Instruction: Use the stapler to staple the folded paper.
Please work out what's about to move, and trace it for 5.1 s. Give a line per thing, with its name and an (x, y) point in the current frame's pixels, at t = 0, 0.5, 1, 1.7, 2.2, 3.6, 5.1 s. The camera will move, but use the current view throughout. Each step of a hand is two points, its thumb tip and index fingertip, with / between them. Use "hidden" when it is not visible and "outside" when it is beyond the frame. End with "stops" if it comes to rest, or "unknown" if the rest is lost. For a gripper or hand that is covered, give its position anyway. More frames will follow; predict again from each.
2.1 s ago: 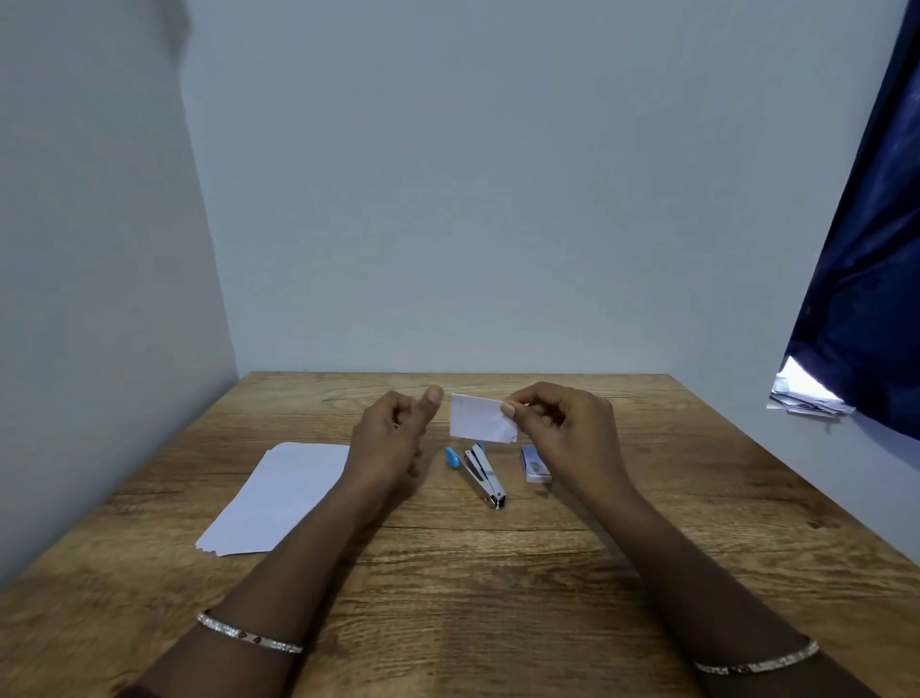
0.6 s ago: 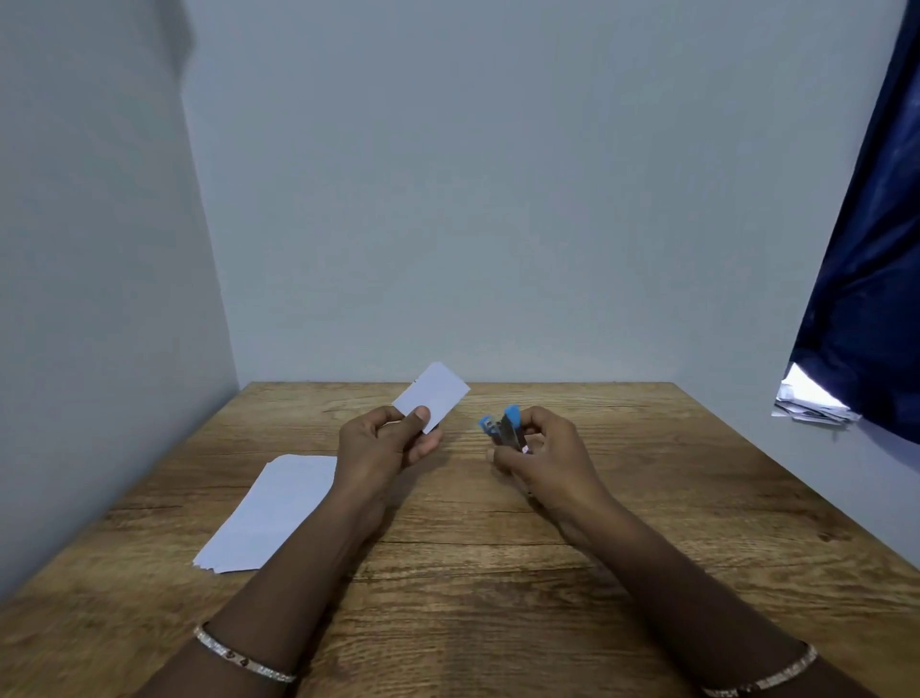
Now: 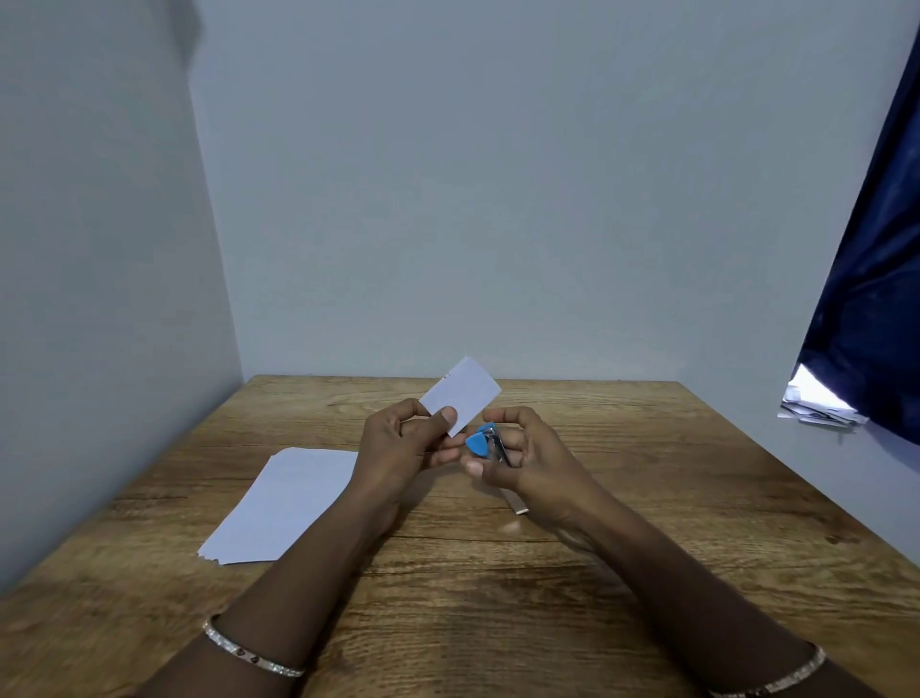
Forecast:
small folded white paper: (460, 394) (478, 398) (482, 401) (475, 398) (482, 413) (462, 395) (481, 407)
metal stapler with blue tips: (497, 463) (494, 455) (500, 452) (505, 448) (551, 441) (500, 458) (509, 455)
left hand: (455, 411)/(444, 427) (463, 413)/(454, 435) (469, 414)/(452, 430) (465, 414)/(448, 433) (476, 432)/(475, 426) (452, 405)/(465, 423) (472, 419)/(478, 424)
right hand: (466, 468)/(480, 421) (468, 450)/(471, 414) (470, 444)/(475, 418) (481, 427)/(477, 425) (506, 413)/(520, 433) (467, 440)/(480, 421) (492, 433)/(482, 440)

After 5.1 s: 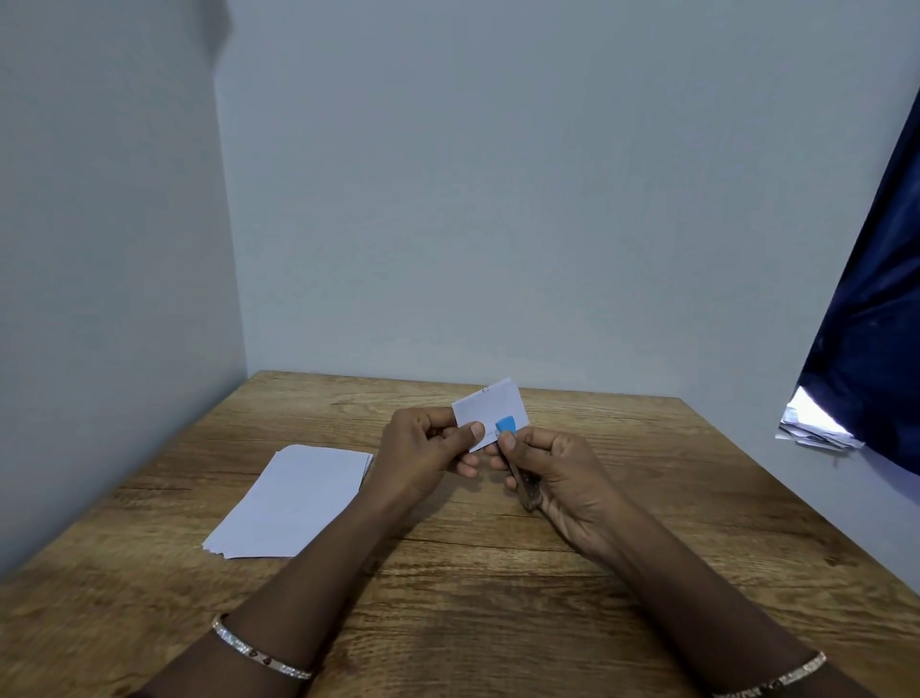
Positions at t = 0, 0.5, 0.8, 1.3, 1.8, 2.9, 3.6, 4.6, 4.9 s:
small folded white paper: (490, 413) (494, 414) (484, 411) (486, 411) (494, 412) (474, 402) (482, 425) (485, 443) (485, 443)
metal stapler with blue tips: (517, 462) (522, 463) (519, 458) (523, 458) (531, 459) (507, 499) (510, 509) stops
left hand: (481, 425)/(487, 429) (485, 426)/(492, 428) (471, 421)/(477, 423) (471, 422)/(474, 417) (481, 426)/(484, 420) (456, 414)/(466, 401) (475, 424)/(485, 421) (476, 418)/(486, 427) (466, 422)/(480, 427)
right hand: (501, 440)/(490, 446) (498, 442)/(492, 446) (501, 434)/(487, 438) (505, 434)/(492, 441) (505, 437)/(501, 439) (461, 484)/(486, 468) (500, 432)/(497, 425) (505, 427)/(495, 415) (513, 423)/(498, 415)

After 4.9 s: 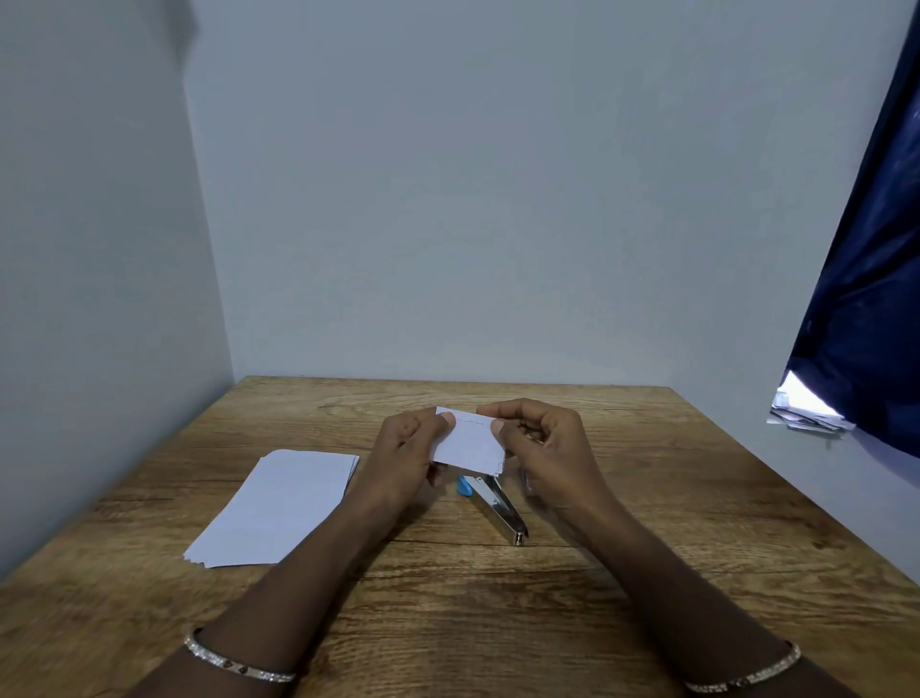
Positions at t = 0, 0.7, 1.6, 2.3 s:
small folded white paper: (469, 440) (472, 445) (381, 478) (414, 495)
left hand: (450, 420)/(463, 425) (463, 419)/(477, 429) (356, 395)/(371, 409) (412, 477)/(417, 469)
right hand: (497, 419)/(481, 412) (490, 421)/(477, 417) (402, 495)/(405, 499) (504, 525)/(475, 488)

